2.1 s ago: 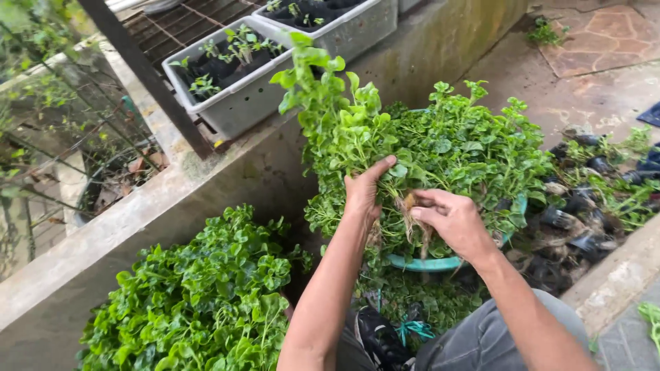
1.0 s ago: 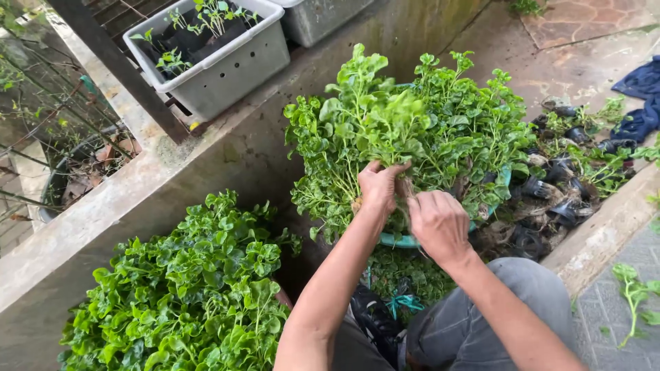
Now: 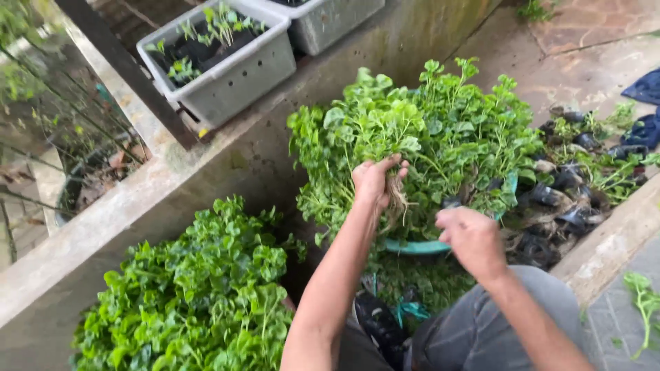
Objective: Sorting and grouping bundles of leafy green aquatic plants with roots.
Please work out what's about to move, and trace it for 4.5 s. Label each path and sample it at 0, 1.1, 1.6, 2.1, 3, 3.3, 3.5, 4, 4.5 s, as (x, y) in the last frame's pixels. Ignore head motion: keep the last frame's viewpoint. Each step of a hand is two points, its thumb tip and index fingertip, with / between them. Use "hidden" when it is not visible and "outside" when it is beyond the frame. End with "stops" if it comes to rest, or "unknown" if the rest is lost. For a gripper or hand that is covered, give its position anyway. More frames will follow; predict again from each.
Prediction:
leafy green plant with yellowish root plug: (384, 126) (390, 120) (413, 110) (388, 122) (409, 107) (378, 137) (372, 142) (377, 145) (361, 150)
left hand: (396, 155)/(387, 158) (399, 151)/(393, 153) (420, 172)/(418, 163) (403, 159)/(395, 155) (380, 155)/(374, 153) (385, 154)/(377, 148) (382, 154)/(376, 154) (402, 157)/(394, 156) (381, 152)/(370, 154)
right hand: (437, 219)/(433, 223) (480, 182)/(494, 166) (421, 201)/(421, 201) (480, 205)/(474, 215) (437, 184)/(423, 175) (425, 202)/(415, 203) (408, 226)/(418, 193) (404, 221)/(400, 205) (478, 226)/(473, 217)

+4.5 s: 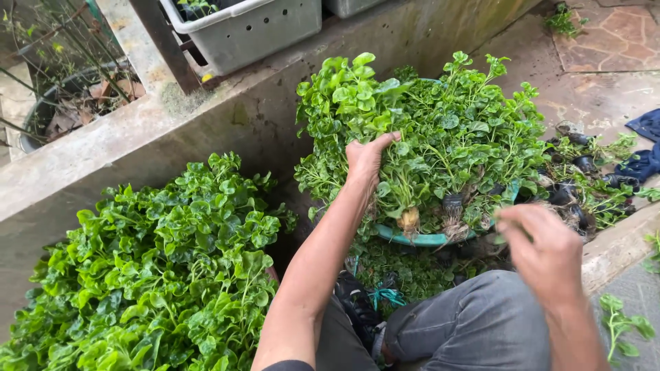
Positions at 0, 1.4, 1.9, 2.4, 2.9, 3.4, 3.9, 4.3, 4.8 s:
leafy green plant with yellowish root plug: (376, 129) (422, 135) (408, 122) (390, 130) (444, 110) (436, 139) (436, 147) (430, 153) (433, 152)
left hand: (397, 135)/(383, 135) (425, 148)/(430, 141) (431, 139)/(420, 131) (413, 140)/(402, 134) (404, 138)/(427, 131) (426, 149)/(421, 145) (425, 150)/(416, 145) stops
right hand: (488, 227)/(485, 218) (440, 220)/(440, 201) (431, 236)/(441, 198) (450, 268)/(445, 246) (456, 208)/(478, 198) (439, 220)/(463, 201) (447, 212)/(464, 199) (465, 211)/(467, 199) (530, 208)/(537, 207)

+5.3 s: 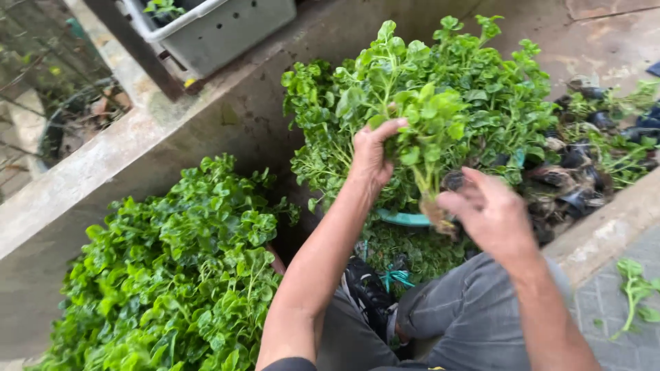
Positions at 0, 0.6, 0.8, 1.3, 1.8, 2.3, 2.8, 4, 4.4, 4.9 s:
leafy green plant with yellowish root plug: (415, 122) (425, 17) (384, 46) (365, 104) (362, 104) (371, 95) hidden hidden hidden hidden
large bundle of leafy greens with roots: (322, 129) (335, 113) (332, 121) (327, 112) (330, 117) (332, 120) (352, 101) (345, 73) (368, 71) (309, 84)
left hand: (401, 121)/(398, 110) (354, 155)/(339, 167) (361, 158)/(347, 172) (358, 160)/(356, 162) (373, 133)/(369, 141) (370, 147)/(367, 154) (365, 141)/(373, 141) (390, 135)/(384, 124) (399, 136)/(388, 128) (342, 134)/(341, 121)
right hand: (444, 195)/(463, 170) (416, 98)/(416, 87) (385, 130)/(384, 125) (380, 155)/(385, 152) (374, 170)/(381, 154) (392, 150)/(391, 139) (380, 169)/(378, 156) (428, 150)/(421, 148) (422, 168)/(421, 158) (546, 176)/(553, 160)

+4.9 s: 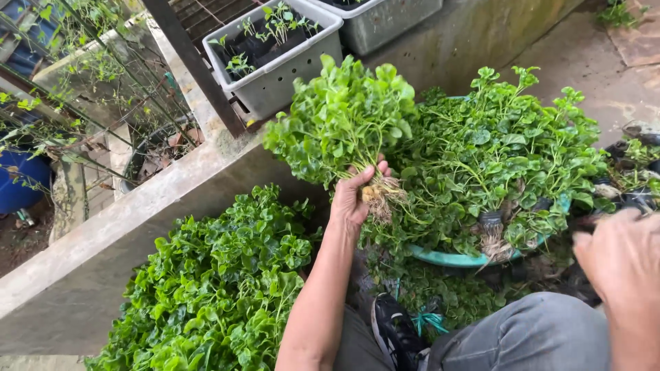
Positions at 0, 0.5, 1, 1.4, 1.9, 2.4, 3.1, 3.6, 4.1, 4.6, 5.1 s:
large bundle of leafy greens with roots: (345, 129) (397, 129) (400, 120) (398, 125) (290, 132) (313, 106) (388, 154) (374, 164) stops
leafy green plant with long brown roots: (485, 155) (485, 155) (485, 155) (485, 155) (485, 155) (499, 150) (516, 99) (527, 119) (456, 115) (416, 132) (379, 126)
small black plastic net pot: (491, 221) (491, 221) (491, 221) (491, 221) (491, 221) (485, 213) (477, 194) (504, 180) (502, 197) (519, 242) hidden
left hand: (372, 172)/(372, 160) (417, 191)/(417, 173) (427, 214)/(434, 193) (422, 195)/(426, 191) (337, 173)/(344, 171) (361, 169)/(360, 165) (407, 187)/(409, 188) (446, 185)/(443, 182) (488, 168)/(492, 160) (418, 143)/(431, 142) (407, 134)/(420, 130)
right hand: (571, 229)/(578, 214) (437, 216)/(436, 197) (439, 219)/(441, 204) (431, 223)/(430, 213) (562, 243)/(564, 233) (488, 203)/(502, 211) (486, 188)/(492, 183) (503, 172)/(505, 169) (479, 191)/(522, 166) (490, 234)/(511, 236) (566, 182)/(610, 165)

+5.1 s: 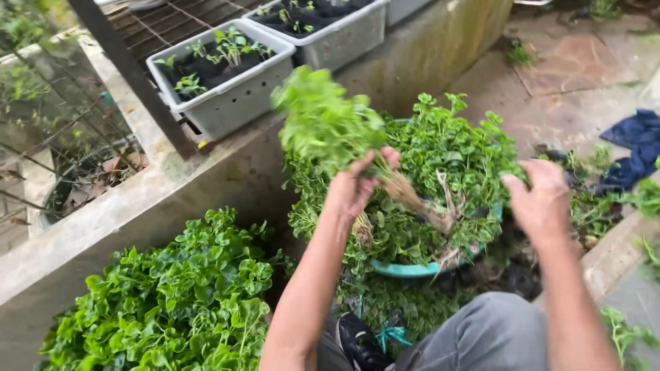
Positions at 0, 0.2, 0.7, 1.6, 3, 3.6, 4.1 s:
leafy green plant with long brown roots: (342, 139) (380, 123) (410, 117) (430, 127) (452, 126) (458, 119) (444, 129)
left hand: (363, 148)/(374, 144) (387, 157)/(395, 147) (417, 187)/(429, 177) (429, 208)/(428, 194) (435, 207)/(433, 196) (440, 205)/(441, 191) (433, 194)/(430, 189)
right hand: (499, 184)/(529, 168) (413, 196)/(410, 178) (426, 193)/(428, 182) (441, 196)/(439, 187) (444, 188)/(448, 182) (454, 183)/(457, 173) (446, 198)/(441, 188)

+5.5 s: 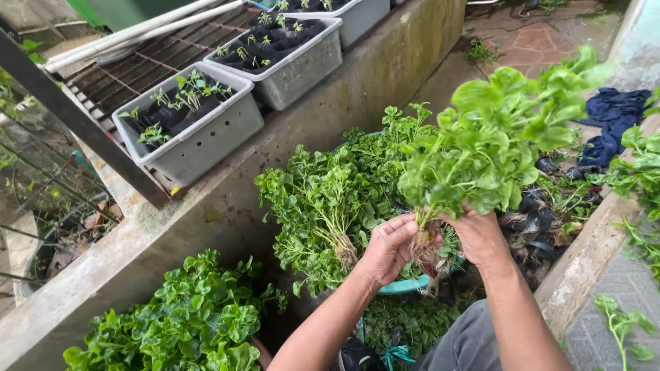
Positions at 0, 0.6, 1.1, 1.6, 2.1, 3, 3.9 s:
leafy green plant with long brown roots: (480, 155) (408, 169) (419, 175) (421, 170) (429, 170) (430, 171) (397, 142)
left hand: (412, 223)/(427, 215) (422, 231)/(424, 233) (422, 230)/(429, 231) (432, 235)/(430, 236) (429, 233)/(422, 236) (436, 238)/(427, 235) (410, 216)/(411, 211)
right hand: (437, 209)/(438, 196) (430, 216)/(426, 214) (457, 217)/(457, 213) (434, 210)/(439, 193) (421, 213)/(427, 198) (436, 201)/(440, 195) (410, 232)/(412, 207)

